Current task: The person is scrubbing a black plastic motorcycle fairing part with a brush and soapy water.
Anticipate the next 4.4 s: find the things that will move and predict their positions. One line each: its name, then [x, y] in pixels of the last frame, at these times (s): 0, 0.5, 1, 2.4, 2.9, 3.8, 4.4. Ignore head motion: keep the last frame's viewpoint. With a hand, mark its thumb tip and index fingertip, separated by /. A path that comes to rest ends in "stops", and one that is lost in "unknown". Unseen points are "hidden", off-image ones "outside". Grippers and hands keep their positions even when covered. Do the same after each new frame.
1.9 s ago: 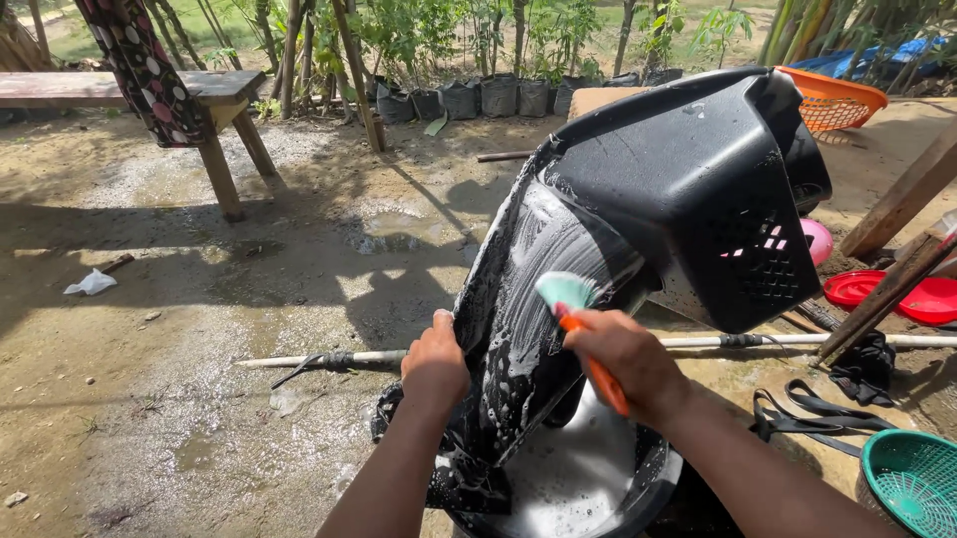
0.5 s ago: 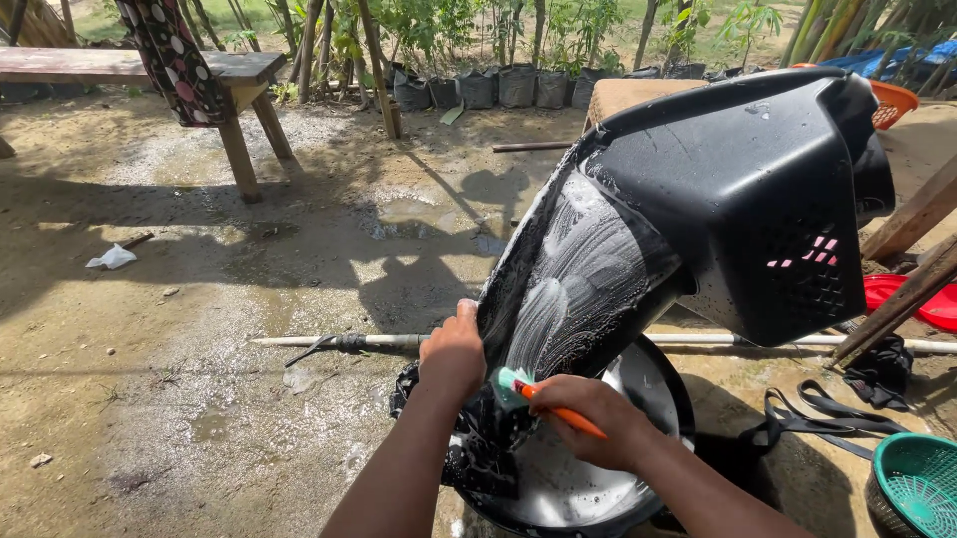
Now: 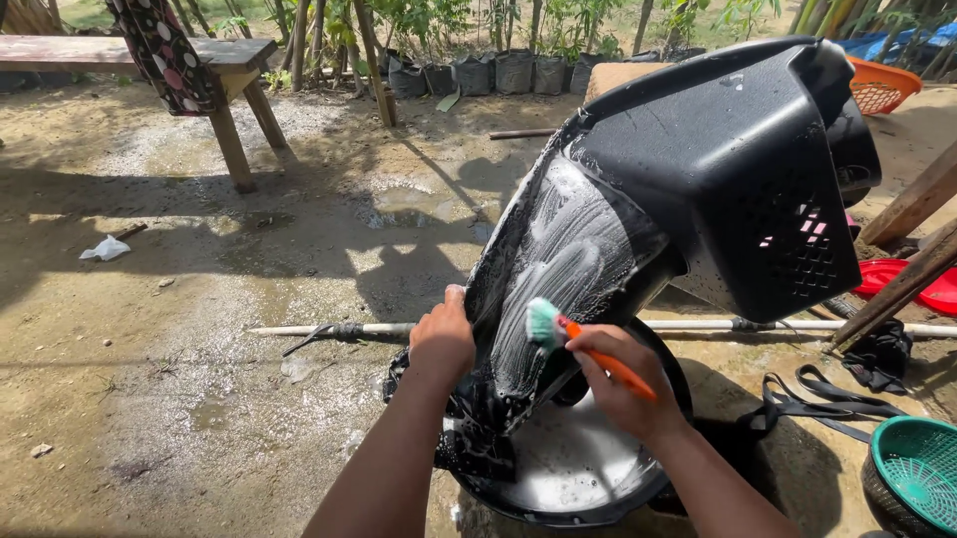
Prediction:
black plastic motorcycle fairing: [646, 232] [643, 229] [647, 227] [634, 220] [633, 227] [627, 233] [617, 225]
orange-handled brush with green bristles: [585, 345] [494, 432] [502, 407] [531, 430] [546, 436] [685, 286] [637, 264]
right hand: [577, 353]/[571, 343] [490, 451]/[484, 439] [497, 417]/[491, 413] [532, 444]/[525, 441] [543, 447]/[537, 441] [680, 296]/[673, 283] [632, 275]/[626, 256]

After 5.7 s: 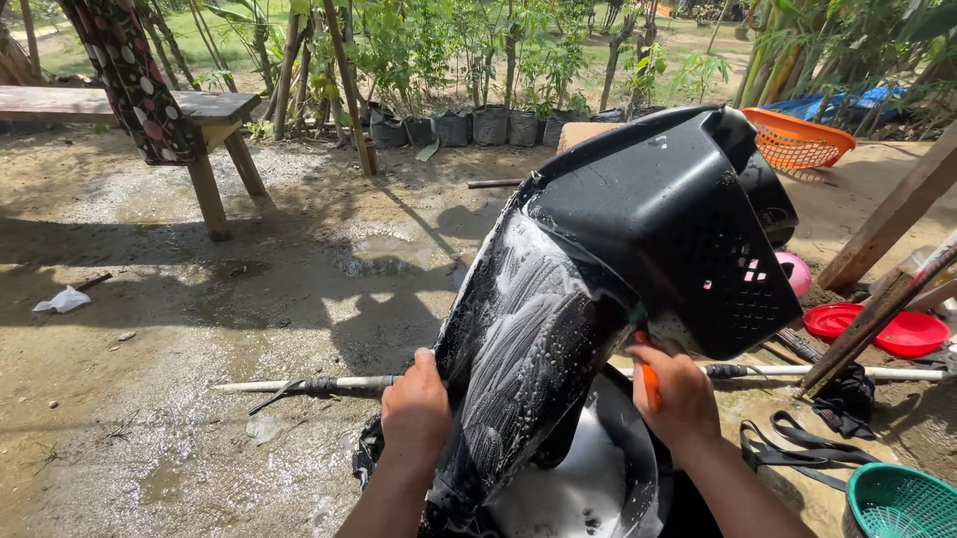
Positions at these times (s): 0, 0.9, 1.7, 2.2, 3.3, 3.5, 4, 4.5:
black plastic motorcycle fairing: [592, 284] [596, 281] [608, 284] [609, 282] [617, 290] stops
orange-handled brush with green bristles: [646, 362] [576, 392] [555, 427] [526, 529] [636, 171] [629, 169] [600, 172] [578, 178]
left hand: [435, 378]/[421, 353] [432, 376]/[421, 366] [431, 377]/[425, 363] [432, 378]/[426, 364] [463, 383]/[443, 373] [461, 381]/[442, 371] [461, 385]/[441, 376] [465, 386]/[442, 367]
right hand: [638, 364]/[630, 352] [568, 400]/[559, 390] [540, 464]/[523, 452] outside/[522, 535] [631, 156]/[624, 156] [621, 155]/[619, 150] [594, 158]/[591, 155] [562, 187]/[557, 188]

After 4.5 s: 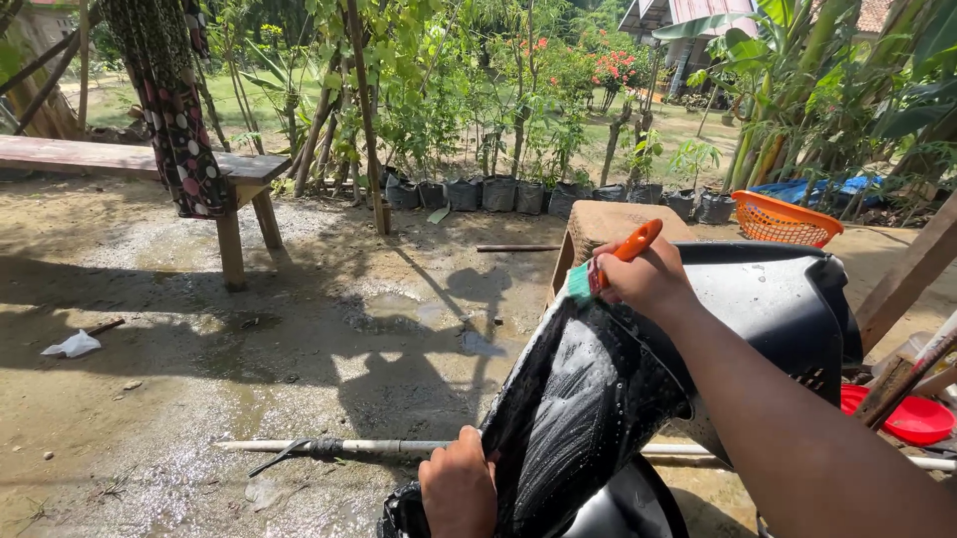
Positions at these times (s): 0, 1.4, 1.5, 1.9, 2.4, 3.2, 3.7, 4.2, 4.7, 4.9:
black plastic motorcycle fairing: [646, 368] [643, 358] [642, 362] [644, 372] [643, 368] [645, 381] [620, 369] [623, 370] [619, 356] [618, 350]
orange-handled brush with green bristles: [613, 260] [615, 257] [616, 263] [625, 259] [596, 284] [608, 392] [588, 361] [640, 389] [675, 450] [666, 431]
left hand: [496, 457]/[474, 436] [491, 460]/[471, 447] stops
right hand: [598, 267]/[592, 267] [598, 265]/[604, 268] [616, 246]/[616, 245] [620, 245]/[621, 242] [599, 302]/[600, 299] [590, 409]/[593, 398] [585, 381]/[590, 375] [644, 415]/[650, 393] [675, 463]/[688, 444] [667, 449]/[670, 430]

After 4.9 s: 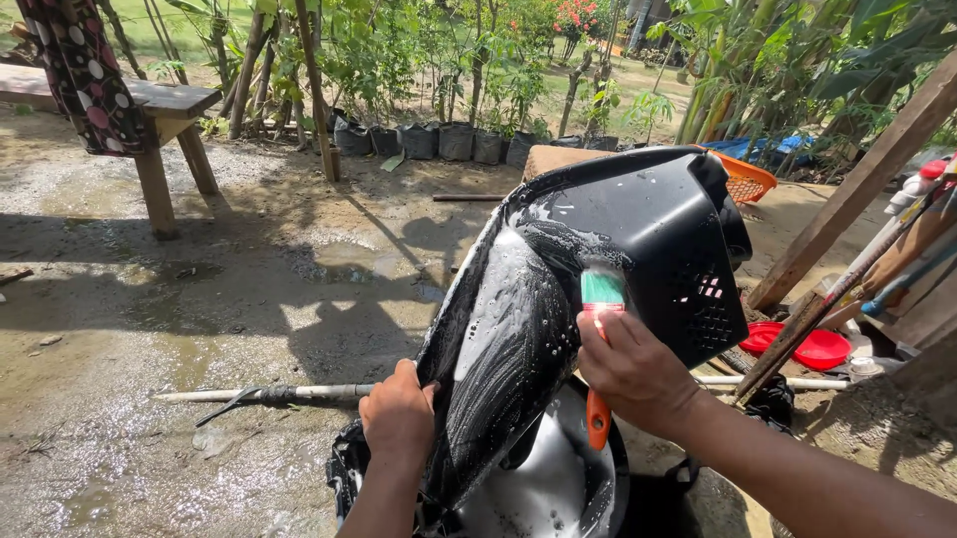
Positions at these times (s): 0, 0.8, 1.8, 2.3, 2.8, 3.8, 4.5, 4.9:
black plastic motorcycle fairing: [559, 287] [562, 291] [574, 303] [577, 296] [570, 291] [567, 281] [565, 282] [561, 286]
orange-handled brush with green bristles: [600, 356] [655, 377] [541, 270] [634, 393] [658, 393] [630, 390] [630, 377] [684, 326]
right hand: [600, 372]/[603, 354] [651, 388]/[640, 361] [546, 282]/[545, 276] [625, 394]/[626, 381] [651, 395]/[644, 380] [632, 390]/[617, 368] [637, 387]/[627, 375] [647, 316]/[649, 302]

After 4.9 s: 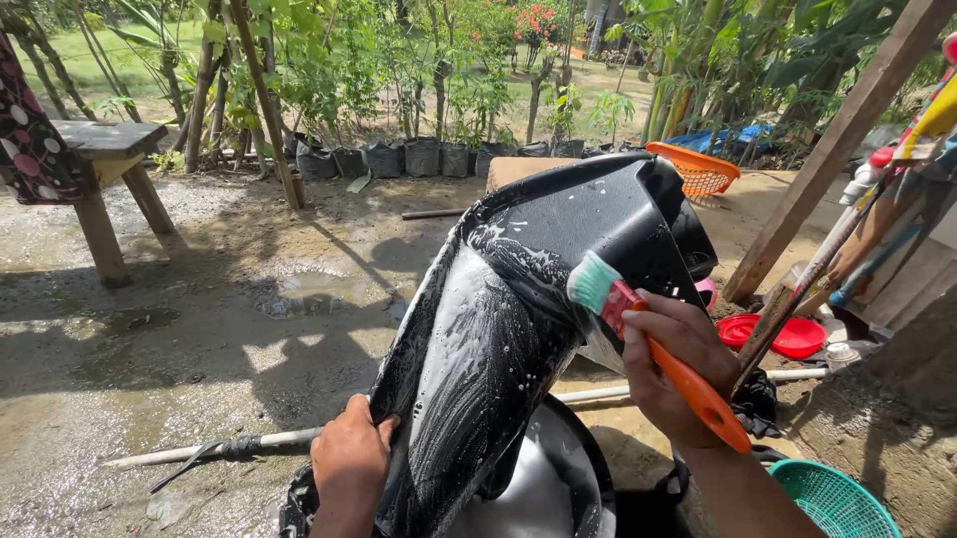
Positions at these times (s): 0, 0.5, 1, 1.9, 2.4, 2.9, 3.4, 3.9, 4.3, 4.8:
black plastic motorcycle fairing: [526, 302] [529, 303] [537, 307] [536, 305] [535, 312] [538, 311] stops
orange-handled brush with green bristles: [652, 347] [552, 420] [511, 537] [637, 196] [674, 223] [631, 197] [567, 216] [544, 210] [523, 217] [511, 220]
left hand: [392, 417]/[366, 424] [388, 425]/[359, 406] [396, 408]/[362, 398] [407, 394]/[377, 383] [405, 397]/[376, 389] [406, 397]/[378, 386] [414, 400]/[386, 381] [410, 401]/[389, 390] stops
right hand: [612, 337]/[612, 322] [537, 416]/[537, 415] outside [600, 206]/[599, 212] [654, 203]/[651, 215] [615, 194]/[612, 199] [566, 209]/[563, 207] [532, 202]/[535, 201] [503, 219]/[509, 215] [490, 229]/[489, 227]

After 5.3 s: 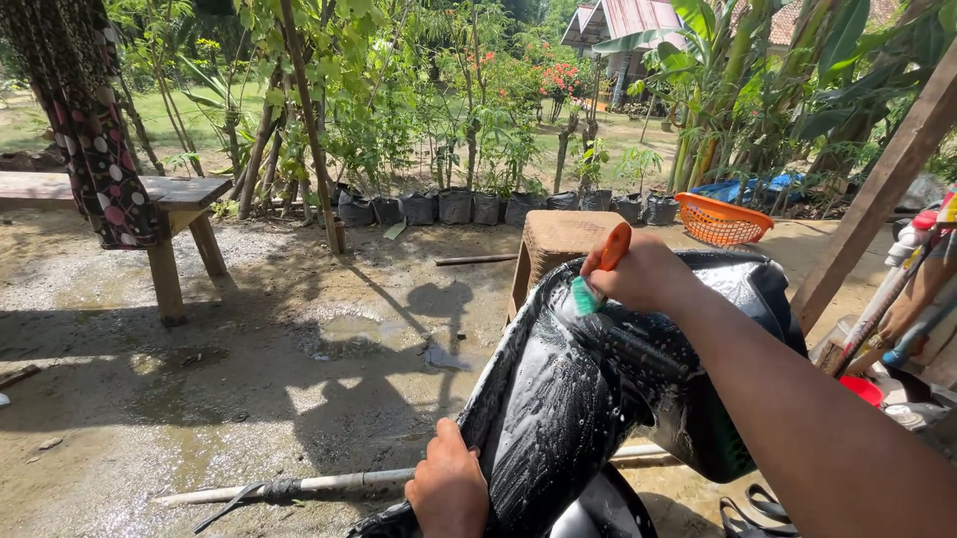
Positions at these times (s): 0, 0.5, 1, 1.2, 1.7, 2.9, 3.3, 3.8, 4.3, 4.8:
orange-handled brush with green bristles: [601, 267] [659, 264] [684, 279] [728, 269] [614, 263] [565, 282] [567, 275] [700, 264] [775, 272] [823, 347]
right hand: [594, 271]/[587, 270] [634, 286]/[633, 294] [672, 276]/[676, 264] [719, 260]/[725, 255] [600, 259]/[603, 253] [550, 280]/[547, 277] [563, 277]/[559, 275] [690, 264]/[686, 260] [754, 265]/[746, 268] [767, 351]/[759, 345]

